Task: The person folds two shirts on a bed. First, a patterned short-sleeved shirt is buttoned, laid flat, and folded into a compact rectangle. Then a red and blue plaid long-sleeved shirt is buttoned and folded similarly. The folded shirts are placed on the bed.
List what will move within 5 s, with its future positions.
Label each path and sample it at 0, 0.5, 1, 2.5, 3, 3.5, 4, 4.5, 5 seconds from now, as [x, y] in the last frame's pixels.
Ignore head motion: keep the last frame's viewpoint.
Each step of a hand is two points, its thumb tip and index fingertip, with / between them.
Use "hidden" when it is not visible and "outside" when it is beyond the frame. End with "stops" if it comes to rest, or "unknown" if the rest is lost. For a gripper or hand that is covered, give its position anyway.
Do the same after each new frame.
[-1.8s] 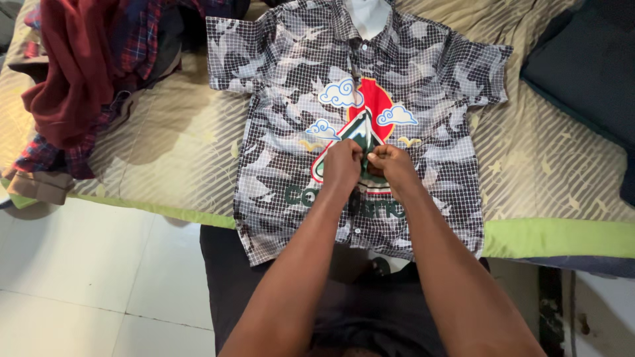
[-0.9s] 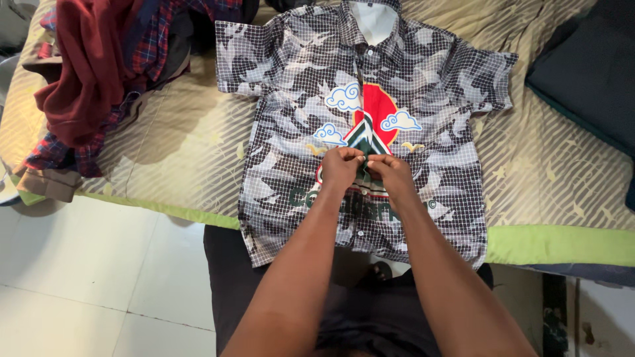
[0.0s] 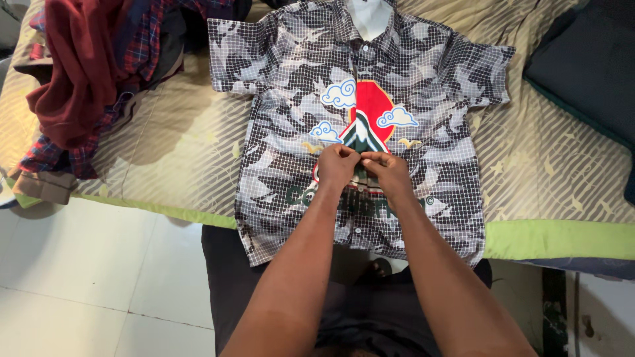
left hand: [357, 154]/[354, 155] [355, 156]/[349, 160] [349, 154]/[348, 155] [244, 192]/[236, 196] [347, 161]/[339, 134] [353, 142]/[351, 138] stops
right hand: [365, 162]/[363, 157] [359, 162]/[362, 157] [356, 161]/[359, 160] [478, 213]/[488, 214] [346, 144]/[363, 139] [362, 143]/[362, 142] [362, 144]/[361, 144] [365, 146]/[360, 143] [365, 149]/[357, 143]

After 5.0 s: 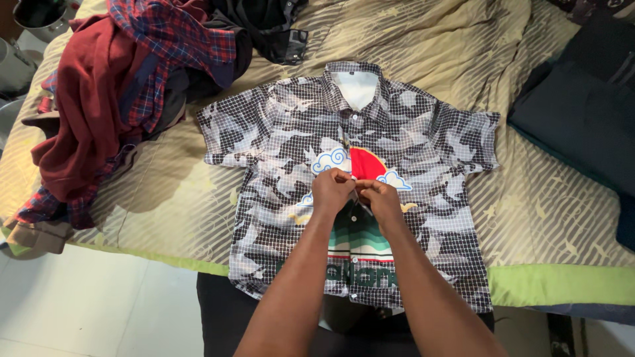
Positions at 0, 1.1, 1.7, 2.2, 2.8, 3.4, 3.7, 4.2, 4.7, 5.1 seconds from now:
left hand: [353, 181]/[349, 180] [354, 187]/[346, 179] [343, 159]/[345, 152] [352, 147]/[351, 144] [353, 147]/[351, 149] [357, 144]/[352, 152] [351, 148]/[350, 151] [349, 149]/[346, 152] stops
right hand: [364, 191]/[356, 185] [366, 178]/[363, 182] [352, 147]/[361, 149] [361, 151]/[359, 150] [359, 149]/[356, 150] [359, 155]/[357, 150] [357, 154]/[356, 152] [357, 149]/[357, 151] [355, 147]/[358, 150] [357, 149]/[356, 155]

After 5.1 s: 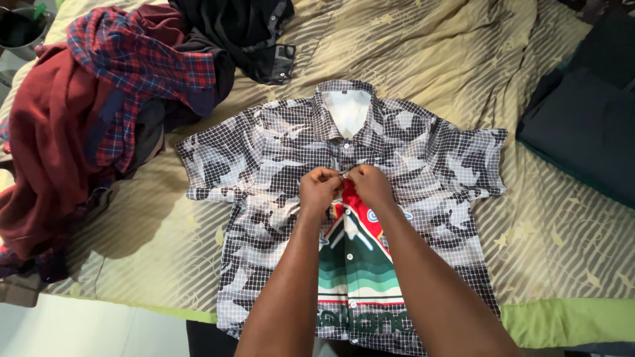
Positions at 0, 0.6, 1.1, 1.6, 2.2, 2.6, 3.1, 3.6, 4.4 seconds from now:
grey camouflage patterned short-sleeved shirt: [349, 211] [348, 211] [339, 212] [351, 194] outside [395, 124] [386, 171] [382, 177] [375, 178]
left hand: [339, 178]/[338, 175] [351, 148]/[333, 123] [271, 128]/[251, 110] [213, 62]/[201, 59] outside [247, 199]/[251, 197] [248, 247]/[248, 246] [265, 250]/[267, 247] [214, 211]/[217, 202]
right hand: [350, 174]/[350, 179] [354, 161]/[354, 168] [415, 138]/[430, 124] [540, 100]/[540, 65] outside [587, 235]/[578, 213] [545, 275]/[558, 264] [527, 265]/[530, 265] [543, 253]/[523, 237]

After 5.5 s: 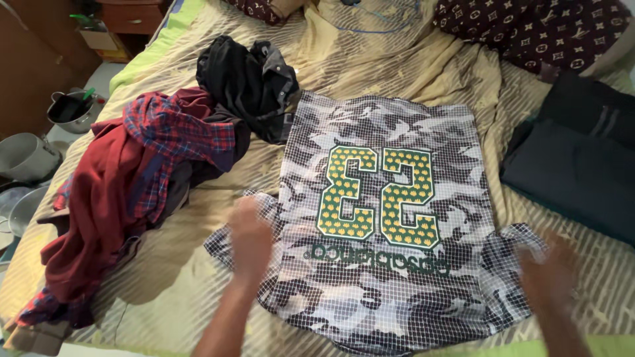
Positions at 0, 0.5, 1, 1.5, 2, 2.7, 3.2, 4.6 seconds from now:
grey camouflage patterned short-sleeved shirt: [379, 210] [379, 210] [379, 210] [379, 210] [379, 210] [379, 205] [386, 198] [405, 207]
left hand: [265, 222]/[255, 200] [300, 210]/[287, 187] [331, 183]/[315, 161] [337, 261]/[321, 229] [290, 327]/[269, 295] [254, 260]/[257, 271] [259, 273]/[259, 293] [362, 318]/[357, 291]
right hand: [518, 246]/[551, 229] [455, 208]/[479, 191] [434, 173]/[453, 155] [431, 267]/[447, 234] [439, 331]/[458, 300] [404, 250]/[420, 236] [286, 123]/[303, 137] [362, 168]/[376, 175]

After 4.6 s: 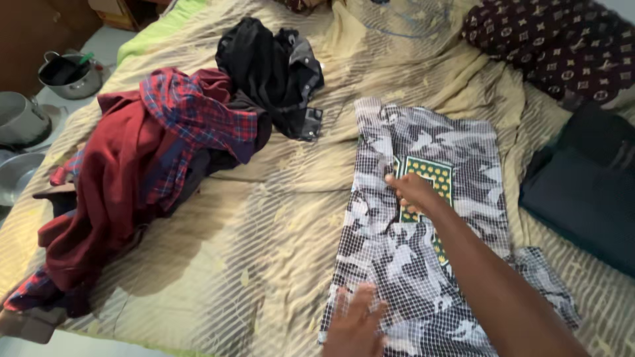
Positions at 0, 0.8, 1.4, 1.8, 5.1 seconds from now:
grey camouflage patterned short-sleeved shirt: [427, 223] [426, 236] [428, 245] [430, 242] [420, 217]
left hand: [382, 336]/[378, 307] [321, 327]/[326, 335] [326, 335]/[323, 334] [376, 293]/[366, 255] [351, 277]/[344, 259]
right hand: [389, 179]/[399, 187] [411, 331]/[405, 330] [407, 327]/[406, 336] [424, 293]/[421, 294] [381, 117]/[384, 103]

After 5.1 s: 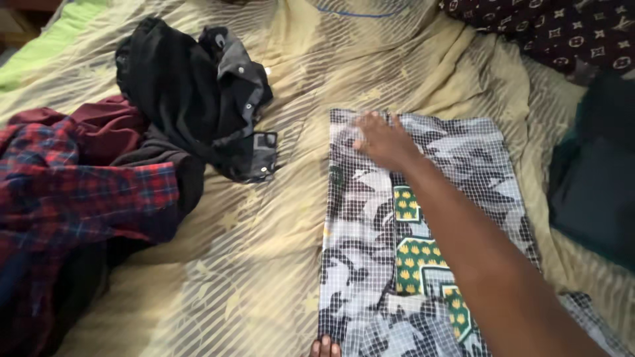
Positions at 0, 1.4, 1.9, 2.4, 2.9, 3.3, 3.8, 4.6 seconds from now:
grey camouflage patterned short-sleeved shirt: [422, 263] outside [444, 328] [436, 318] [443, 314] [438, 306] [441, 308] [441, 310]
left hand: [347, 350]/[334, 332] outside outside outside outside outside outside outside
right hand: [355, 145]/[356, 123] outside outside/[447, 316] [422, 330]/[429, 309] [408, 322]/[394, 288] [380, 293]/[394, 304] [381, 284]/[379, 285] [363, 304]/[363, 307]

